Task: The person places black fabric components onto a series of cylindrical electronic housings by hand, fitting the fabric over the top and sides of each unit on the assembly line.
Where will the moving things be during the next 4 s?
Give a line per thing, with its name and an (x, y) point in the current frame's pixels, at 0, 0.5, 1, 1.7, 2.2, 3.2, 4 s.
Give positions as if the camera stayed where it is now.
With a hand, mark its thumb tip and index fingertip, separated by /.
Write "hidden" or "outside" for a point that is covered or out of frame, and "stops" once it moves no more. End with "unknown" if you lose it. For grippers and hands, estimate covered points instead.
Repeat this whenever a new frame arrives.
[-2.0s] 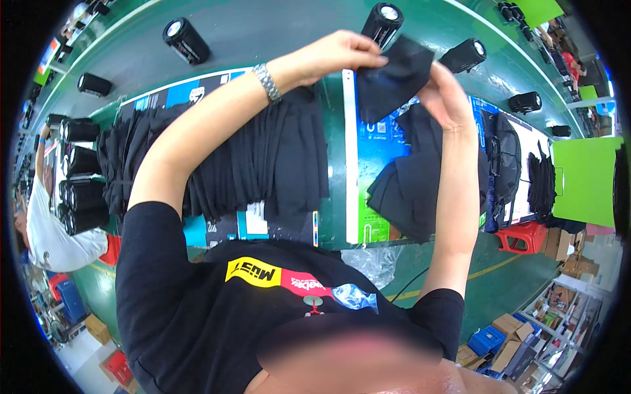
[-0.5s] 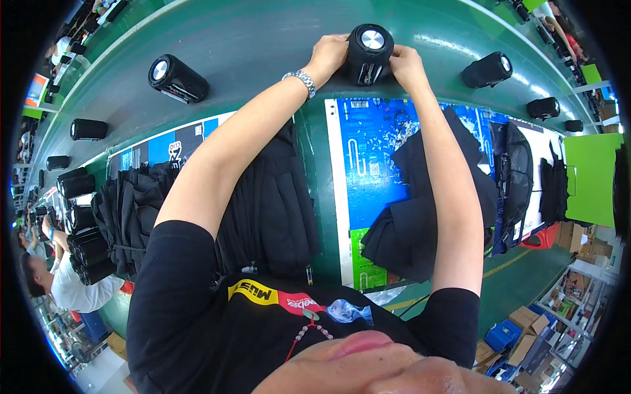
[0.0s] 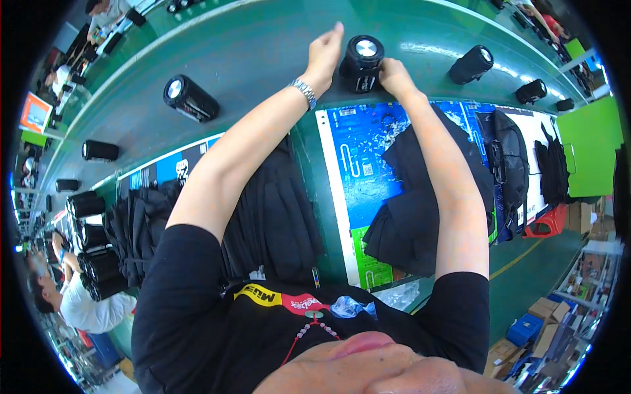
black cylindrical speaker housing: (362, 63) (322, 34) (317, 46) (332, 39) (347, 43) (347, 39) (402, 41)
black fabric sleeve: (362, 69) (313, 26) (312, 47) (332, 30) (350, 36) (347, 44) (399, 46)
left hand: (345, 29)/(348, 31) (274, 1)/(290, 6) (323, 11)/(321, 15) (336, 10)/(330, 15) (357, 10)/(343, 6) (298, 11)/(335, 14) (381, 26)/(375, 40)
right hand: (379, 65)/(376, 66) (374, 15)/(345, 21) (296, 37)/(342, 5) (330, 42)/(333, 28) (338, 29)/(339, 27) (366, 5)/(349, 18) (425, 30)/(416, 38)

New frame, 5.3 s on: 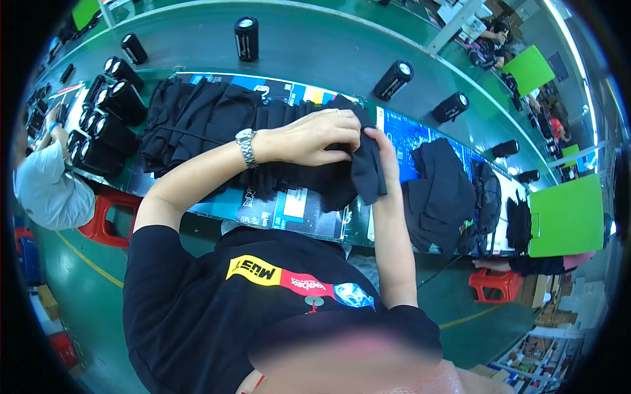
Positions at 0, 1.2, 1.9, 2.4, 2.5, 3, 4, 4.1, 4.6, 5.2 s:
black cylindrical speaker housing: (392, 81) (392, 81) (392, 81) (392, 81) (392, 81) (400, 81) (426, 91) (419, 83) (428, 81) (437, 83)
black fabric sleeve: (363, 158) (398, 129) (424, 92) (397, 76) (399, 81) (400, 82) (418, 101) (411, 93) (427, 73) (438, 78)
left hand: (345, 155)/(350, 146) (390, 115)/(398, 122) (411, 79)/(408, 79) (387, 65)/(390, 69) (385, 71)/(388, 76) (412, 67)/(413, 78) (430, 87)/(426, 74) (428, 87)/(419, 72) (406, 63)/(403, 64) (433, 80)/(429, 77)
right hand: (370, 130)/(363, 126) (416, 125)/(407, 120) (437, 90)/(439, 84) (408, 78)/(403, 83) (406, 83)/(400, 88) (409, 85)/(407, 92) (416, 104)/(418, 106) (420, 98)/(422, 103) (406, 91)/(417, 90) (414, 87)/(419, 92)

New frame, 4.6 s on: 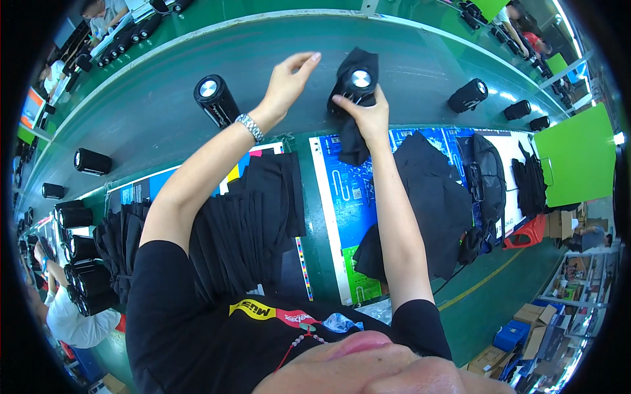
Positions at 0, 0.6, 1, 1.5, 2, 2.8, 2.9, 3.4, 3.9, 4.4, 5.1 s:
black cylindrical speaker housing: (355, 91) (366, 90) (367, 95) (380, 89) (388, 92) (394, 128) stops
black cylindrical speaker housing: (217, 100) (217, 100) (217, 100) (217, 100) (217, 100) (217, 100) (217, 100) (217, 100) (217, 100) (217, 100) (333, 90)
black fabric sleeve: (355, 71) (374, 73) (375, 79) (382, 80) (387, 97) (391, 132) stops
black fabric sleeve: hidden hidden hidden hidden hidden (299, 162) (277, 158) (292, 167) (286, 164) (331, 94) (340, 74)
black fabric sleeve: hidden hidden hidden hidden hidden (388, 165) (381, 185) (320, 208) (344, 199) (361, 117) (370, 101)
left hand: (325, 60)/(325, 59) (373, 66)/(366, 63) (374, 70)/(371, 64) (371, 51)/(385, 64) (363, 64)/(370, 76) (295, 151)/(295, 155) (270, 147)/(275, 149) (280, 162)/(282, 159) (272, 132)/(282, 141) (307, 73)/(307, 71) (335, 50)/(337, 61)
right hand: (341, 98)/(359, 84) (350, 87)/(362, 85) (389, 110)/(392, 95) (400, 68)/(392, 72) (406, 84)/(403, 93) (397, 157)/(404, 141) (389, 166)/(388, 152) (300, 183)/(296, 170) (332, 160)/(323, 160) (358, 73)/(361, 71) (360, 70)/(367, 80)

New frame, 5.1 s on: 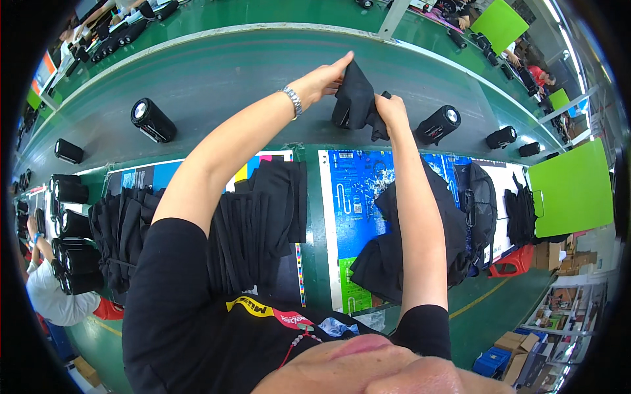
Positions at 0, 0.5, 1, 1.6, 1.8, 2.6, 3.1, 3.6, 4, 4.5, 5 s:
black cylindrical speaker housing: (351, 108) (364, 106) (379, 109) (359, 102) (343, 110) (358, 106) (372, 117) (371, 109) (380, 114) (379, 150) (379, 150)
black fabric sleeve: (355, 94) (362, 111) (376, 115) (362, 98) (346, 92) (363, 89) (377, 103) (373, 103) (379, 119) (377, 152) (377, 152)
black fabric sleeve: (379, 123) (384, 135) (386, 145) (349, 138) (340, 159) (356, 157) (403, 149) (387, 151) (371, 154) (347, 158) (273, 150)
left hand: (354, 71)/(354, 81) (350, 93)/(348, 88) (376, 77)/(369, 65) (322, 99)/(318, 84) (326, 80)/(327, 63) (353, 81)/(345, 77) (369, 88)/(367, 82) (360, 68)/(377, 87) (361, 82)/(372, 96) (332, 143)/(332, 149) (258, 134)/(268, 142)
right hand: (374, 93)/(378, 103) (379, 107)/(380, 113) (385, 116)/(391, 119) (361, 95)/(358, 95) (323, 117)/(350, 103) (329, 112)/(351, 101) (373, 128)/(382, 113) (390, 82)/(377, 86) (392, 100)/(389, 108) (362, 129)/(358, 118) (300, 158)/(299, 165)

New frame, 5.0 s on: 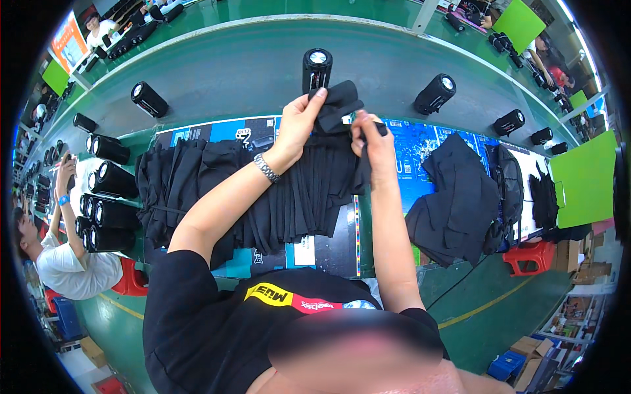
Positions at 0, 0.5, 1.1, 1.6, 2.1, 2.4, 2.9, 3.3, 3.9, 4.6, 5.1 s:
black cylindrical speaker housing: (317, 71) (317, 71) (317, 71) (317, 71) (317, 71) (317, 71) (380, 82) (384, 83) (397, 81) (382, 64) (379, 67)
black fabric sleeve: (338, 108) (370, 129) (345, 110) (359, 105) (375, 79) (369, 66) (378, 81) (377, 94) (386, 95) (369, 59) (371, 68)
black fabric sleeve: (367, 158) (369, 160) (372, 163) (390, 145) (393, 103) (388, 95) (402, 106) (401, 114) (390, 116) (373, 119) (379, 126)
left hand: (326, 93)/(333, 102) (354, 129)/(352, 121) (344, 105)/(342, 102) (342, 69)/(364, 80) (358, 72)/(357, 69) (351, 59)/(353, 59) (365, 56)/(358, 64) (370, 68)/(365, 75) (396, 64)/(389, 52) (338, 58)/(333, 58) (373, 65)/(364, 65)
right hand: (362, 116)/(361, 123) (374, 122)/(368, 115) (356, 116)/(352, 116) (388, 92)/(375, 91) (388, 65)/(389, 63) (381, 56)/(380, 57) (388, 79)/(389, 81) (390, 87)/(390, 88) (402, 97)/(399, 91) (359, 84)/(381, 68) (365, 83)/(388, 75)

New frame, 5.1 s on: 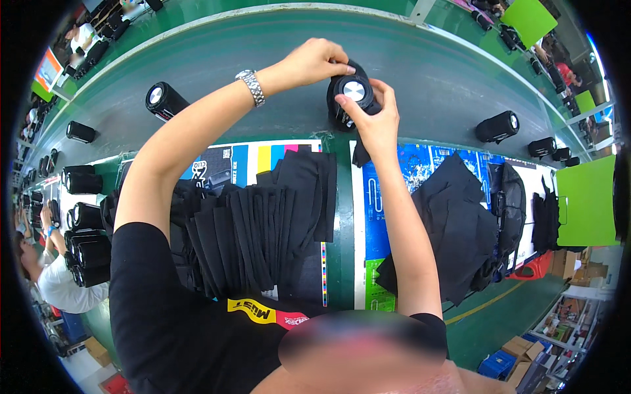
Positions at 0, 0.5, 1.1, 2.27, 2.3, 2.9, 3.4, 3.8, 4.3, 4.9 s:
black cylindrical speaker housing: (350, 98) (383, 111) (392, 104) hidden hidden hidden hidden hidden hidden hidden
black fabric sleeve: (352, 79) (373, 81) (386, 95) (386, 152) stops
black fabric sleeve: (361, 153) (386, 142) hidden (305, 180) (294, 186) (248, 216) (311, 202) (289, 198) (265, 180) (286, 194)
left hand: (356, 72)/(346, 70) (374, 80)/(368, 72) (374, 58)/(394, 76) (233, 132)/(289, 141) (232, 138)/(288, 145) (241, 166)/(261, 165) (214, 153)/(259, 180) (225, 158)/(275, 174) (244, 167)/(259, 159) (260, 167)/(276, 155)
right hand: (344, 98)/(377, 84) (360, 98)/(378, 84) (405, 64)/(389, 73) (371, 139)/(327, 106) (352, 143)/(311, 111) (270, 189)/(275, 191) (356, 194)/(345, 195) (302, 198)/(297, 199) (325, 175)/(307, 162) (291, 189)/(288, 166)

